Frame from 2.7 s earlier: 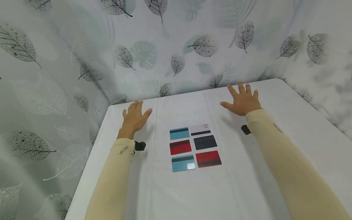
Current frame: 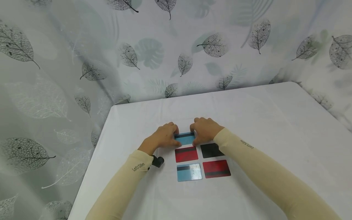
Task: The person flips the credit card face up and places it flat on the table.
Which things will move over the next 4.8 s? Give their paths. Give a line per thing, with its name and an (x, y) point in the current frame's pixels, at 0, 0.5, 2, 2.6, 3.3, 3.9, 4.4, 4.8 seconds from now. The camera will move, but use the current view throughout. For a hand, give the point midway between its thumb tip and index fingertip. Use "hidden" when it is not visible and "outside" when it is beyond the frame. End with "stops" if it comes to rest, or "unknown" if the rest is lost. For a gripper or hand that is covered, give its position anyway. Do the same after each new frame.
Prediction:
light blue credit card: (185, 139) (185, 139) (183, 135) (183, 134) (182, 132) (183, 131) stops
left hand: (181, 140) (181, 140) (181, 135) (181, 133) (182, 131) (183, 130) (185, 129) (186, 129)
right hand: (194, 139) (192, 139) (191, 136) (191, 136) (188, 136) (188, 136) (187, 135) (190, 132)

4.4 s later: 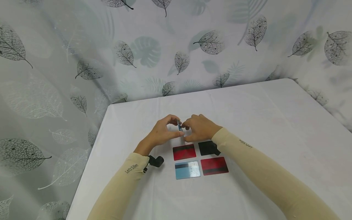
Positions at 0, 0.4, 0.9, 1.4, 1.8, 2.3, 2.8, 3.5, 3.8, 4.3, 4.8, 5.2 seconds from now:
light blue credit card: (180, 128) (181, 128) (181, 127) (182, 127) (182, 127) (182, 127) (181, 128) (179, 132) (181, 134) (181, 136) stops
left hand: (183, 128) (184, 127) (184, 128) (184, 128) (184, 128) (185, 130) (183, 132) (182, 134) (181, 135) (180, 137) stops
right hand: (185, 133) (187, 131) (184, 123) (182, 126) (182, 126) (184, 125) (185, 125) (187, 132) (189, 133) (190, 135) stops

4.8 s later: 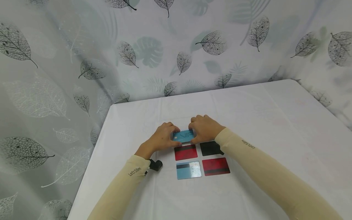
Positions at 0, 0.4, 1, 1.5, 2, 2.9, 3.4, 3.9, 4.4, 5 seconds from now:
light blue credit card: (183, 136) (184, 137) (184, 137) (195, 134) stops
left hand: (182, 138) (183, 139) (182, 138) (191, 136) (202, 136) stops
right hand: (192, 136) (193, 136) (194, 137) (201, 135) (209, 134) stops

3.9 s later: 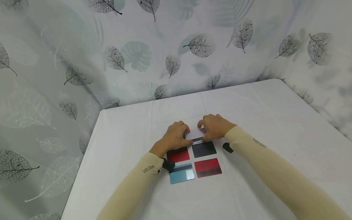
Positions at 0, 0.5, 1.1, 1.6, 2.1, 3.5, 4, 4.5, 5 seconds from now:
pale lilac credit card: (196, 134) (196, 134) (195, 133) (194, 132) (194, 132) (194, 128) (193, 128) (193, 127) (196, 129)
right hand: (202, 135) (204, 135) (202, 135) (200, 136) (199, 136) (196, 132) (193, 131) (194, 131) (198, 129)

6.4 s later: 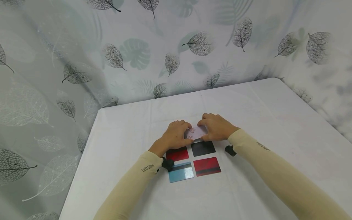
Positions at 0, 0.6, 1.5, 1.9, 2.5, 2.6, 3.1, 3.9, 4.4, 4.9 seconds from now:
pale lilac credit card: (196, 132) (195, 134) (197, 135) (195, 140) stops
left hand: (194, 134) (193, 135) (193, 135) (190, 136) (182, 145) (180, 147) (178, 153) (175, 155) stops
right hand: (201, 133) (202, 133) (202, 133) (202, 133) (194, 141) (192, 144) (188, 150) (184, 154) (182, 154) (181, 154)

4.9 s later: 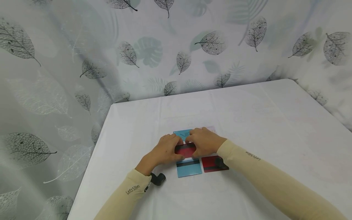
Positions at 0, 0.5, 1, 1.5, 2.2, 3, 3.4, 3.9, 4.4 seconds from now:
red credit card: (185, 150) (186, 150) (185, 149) (186, 148) (186, 147) (186, 145) (185, 144) stops
left hand: (184, 151) (185, 152) (184, 151) (184, 150) (185, 147) (184, 145) stops
right hand: (190, 151) (189, 151) (190, 149) (191, 149) (190, 149) (189, 149) (189, 148) (188, 148) (186, 142)

